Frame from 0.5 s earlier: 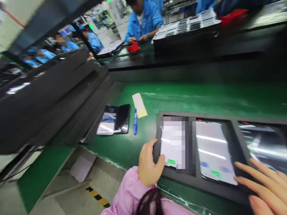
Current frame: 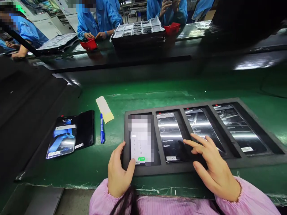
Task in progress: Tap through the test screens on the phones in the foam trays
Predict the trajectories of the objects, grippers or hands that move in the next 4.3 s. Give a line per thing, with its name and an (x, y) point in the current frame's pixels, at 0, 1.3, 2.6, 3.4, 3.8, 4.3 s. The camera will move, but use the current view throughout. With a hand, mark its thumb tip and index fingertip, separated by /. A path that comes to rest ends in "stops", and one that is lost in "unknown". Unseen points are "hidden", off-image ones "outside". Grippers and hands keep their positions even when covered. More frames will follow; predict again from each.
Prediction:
left hand: (129, 157)/(124, 144) (135, 165)/(133, 148) (134, 164)/(133, 148) (134, 163)/(133, 148) (136, 160)/(133, 143) (140, 164)/(136, 143)
right hand: (196, 162)/(192, 156) (155, 172)/(150, 164) (156, 170)/(150, 163) (163, 192)/(153, 165) (222, 175)/(210, 159) (199, 169)/(198, 161)

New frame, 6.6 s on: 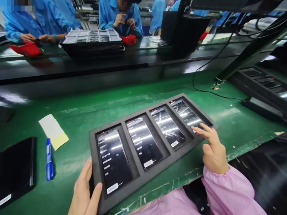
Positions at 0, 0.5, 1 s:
right hand: (203, 144)/(195, 132) (189, 109)/(180, 109) (183, 107)/(176, 111)

